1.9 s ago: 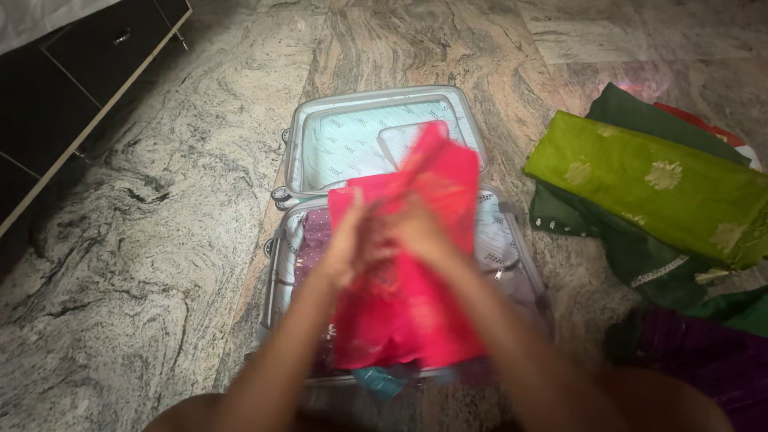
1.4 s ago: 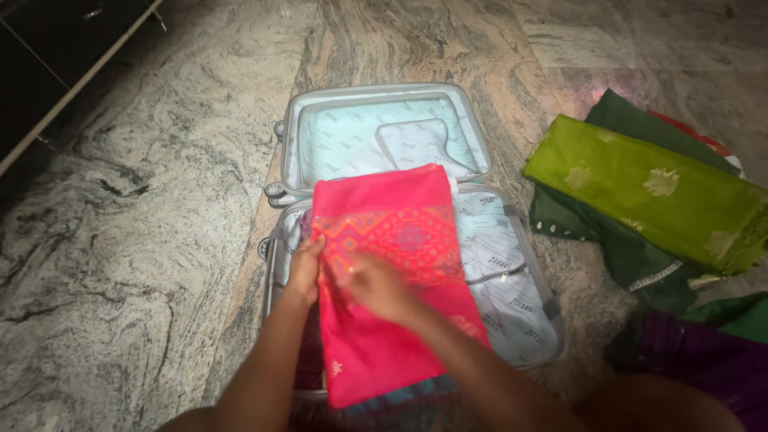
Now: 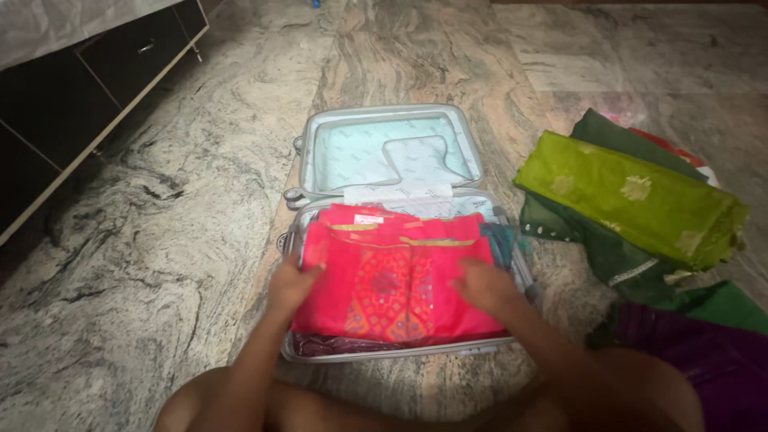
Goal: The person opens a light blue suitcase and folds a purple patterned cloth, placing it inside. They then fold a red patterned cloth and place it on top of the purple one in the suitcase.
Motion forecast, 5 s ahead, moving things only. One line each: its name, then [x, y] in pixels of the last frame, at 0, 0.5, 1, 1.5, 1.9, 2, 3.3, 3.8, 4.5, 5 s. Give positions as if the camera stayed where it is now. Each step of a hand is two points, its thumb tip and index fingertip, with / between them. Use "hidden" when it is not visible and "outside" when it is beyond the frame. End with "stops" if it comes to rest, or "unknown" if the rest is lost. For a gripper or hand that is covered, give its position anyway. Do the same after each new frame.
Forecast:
red patterned cloth: [398, 278] [406, 261] [405, 270] [407, 264] [403, 263] [401, 266] [365, 237] [355, 268] [369, 264] [414, 258]
left hand: [321, 269]/[304, 263] [310, 239]/[310, 242] [334, 253]/[310, 252] [333, 248]/[315, 253] [323, 229]/[296, 219] [340, 242]/[321, 250] [293, 180]/[296, 180] [314, 243]/[298, 232] [335, 265]/[303, 237] [391, 291]/[393, 296]
right hand: [456, 288]/[466, 274] [497, 241]/[510, 245] [457, 271]/[478, 248] [436, 307]/[419, 275] [418, 311]/[409, 283] [412, 324]/[409, 288] [423, 228]/[416, 229] [402, 297]/[395, 291] [414, 297]/[405, 288] [443, 222]/[445, 210]

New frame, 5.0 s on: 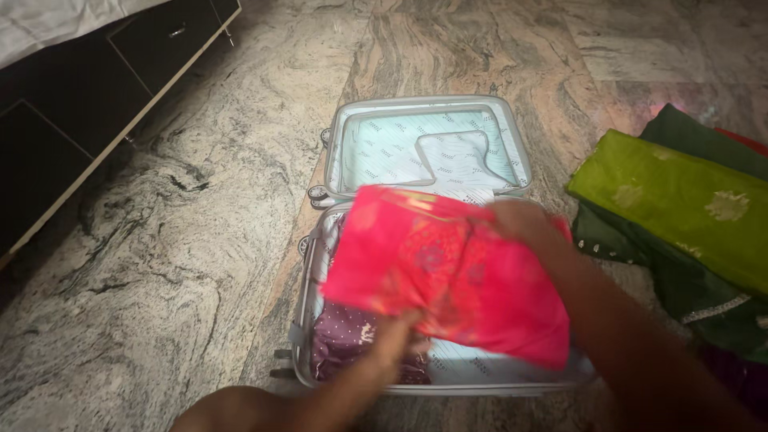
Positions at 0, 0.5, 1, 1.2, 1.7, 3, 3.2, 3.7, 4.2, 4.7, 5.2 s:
red patterned cloth: [446, 271] [439, 261] [440, 268] [439, 268] [438, 271] [433, 266] [438, 270] [429, 270] [439, 269] [430, 271] [427, 268]
left hand: [419, 309]/[421, 312] [391, 267]/[379, 254] [389, 253]/[372, 222] [389, 254]/[374, 227] [367, 233]/[366, 233] [382, 333]/[391, 281] [390, 334]/[394, 287] [390, 239]/[384, 213] [391, 232]/[384, 220] [390, 261]/[373, 231] [390, 257]/[372, 228]
right hand: [482, 231]/[485, 218] [455, 237]/[463, 211] [452, 268]/[464, 229] [452, 270]/[463, 235] [432, 267]/[443, 236] [473, 333]/[458, 290] [493, 328]/[469, 294] [439, 251]/[443, 221] [397, 238]/[398, 217] [472, 262]/[485, 229] [483, 250]/[490, 228]

